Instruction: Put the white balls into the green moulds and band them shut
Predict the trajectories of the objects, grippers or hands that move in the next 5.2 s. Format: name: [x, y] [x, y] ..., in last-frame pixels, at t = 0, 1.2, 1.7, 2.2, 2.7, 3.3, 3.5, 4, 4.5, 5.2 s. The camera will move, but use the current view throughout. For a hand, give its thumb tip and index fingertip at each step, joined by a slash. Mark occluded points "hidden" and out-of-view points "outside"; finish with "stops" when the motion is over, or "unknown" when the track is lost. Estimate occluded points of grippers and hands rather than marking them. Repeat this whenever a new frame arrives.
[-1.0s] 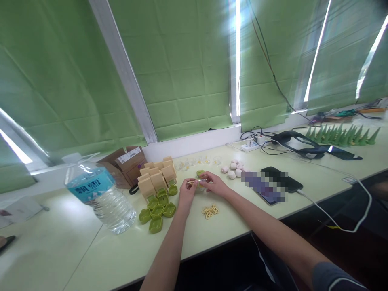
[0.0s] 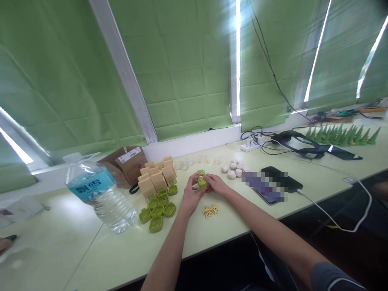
green plastic mould: [202, 184] [201, 183] [198, 178] [191, 177] [193, 176] stops
left hand: [206, 190]/[199, 174] [200, 180]/[198, 178] [201, 183]/[194, 177] [194, 181]/[188, 177] [193, 180]/[187, 175] [191, 182]/[189, 180] [191, 184]/[190, 179] [192, 184]/[192, 182] [205, 184]/[205, 192] [208, 189]/[206, 196]
right hand: [203, 176]/[201, 180] [202, 178]/[199, 177] [206, 174]/[203, 177] [210, 180]/[206, 173] [210, 183]/[204, 172] [209, 183]/[204, 171] [210, 182]/[205, 172] [210, 182]/[206, 171] [207, 188]/[202, 190] [208, 187]/[201, 188]

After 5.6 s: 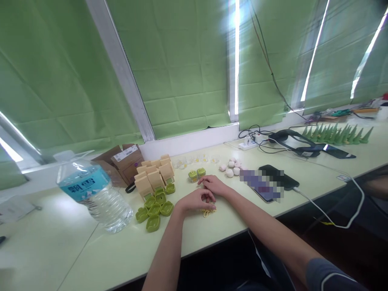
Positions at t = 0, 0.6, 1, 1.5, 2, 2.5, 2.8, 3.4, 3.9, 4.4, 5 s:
green plastic mould: [170, 188] [170, 188] [170, 188] [170, 188] [170, 188] [170, 188] [176, 186] [186, 183] [194, 185] [194, 186] [193, 183]
yellow band: hidden [205, 205] [203, 202] [195, 182] stops
left hand: [215, 209]/[214, 203] [208, 208]/[206, 208] [208, 201]/[206, 202] [198, 181]/[195, 178] [198, 180]/[197, 180] [182, 186]/[182, 183] [194, 183]/[196, 182] [191, 181]/[190, 182] [200, 187]/[200, 179] [200, 188]/[199, 180] [200, 186]/[195, 179]

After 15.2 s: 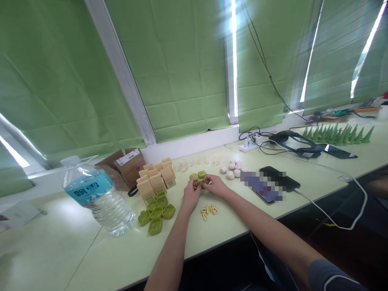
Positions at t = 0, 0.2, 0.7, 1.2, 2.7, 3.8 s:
white ball: [230, 175] [230, 175] [230, 175] [230, 175] hidden [211, 178]
right hand: [203, 185]/[204, 185] [203, 185]/[205, 185] [203, 185]/[205, 185] [203, 185]/[203, 186] [217, 172]/[216, 173] [216, 182]/[210, 180]

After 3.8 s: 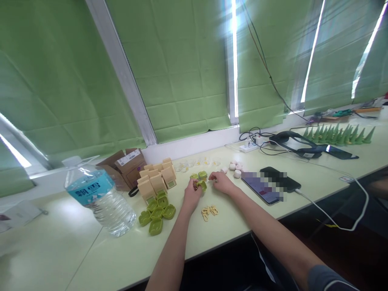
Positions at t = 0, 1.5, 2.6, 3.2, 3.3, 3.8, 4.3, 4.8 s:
white ball: [212, 179] [209, 177] [207, 181] [203, 179] stops
left hand: [201, 186]/[199, 184] [200, 185]/[200, 180] [200, 182]/[197, 176] [200, 183]/[197, 179] [201, 183]/[196, 177] [203, 185]/[196, 177] [203, 184]/[197, 176] [205, 184]/[201, 176]
right hand: [216, 183]/[210, 180] [208, 181]/[204, 176] [204, 184]/[202, 180] [204, 183]/[200, 176] [204, 183]/[200, 176] [207, 179]/[203, 174] [208, 182]/[203, 176] [205, 182]/[202, 176]

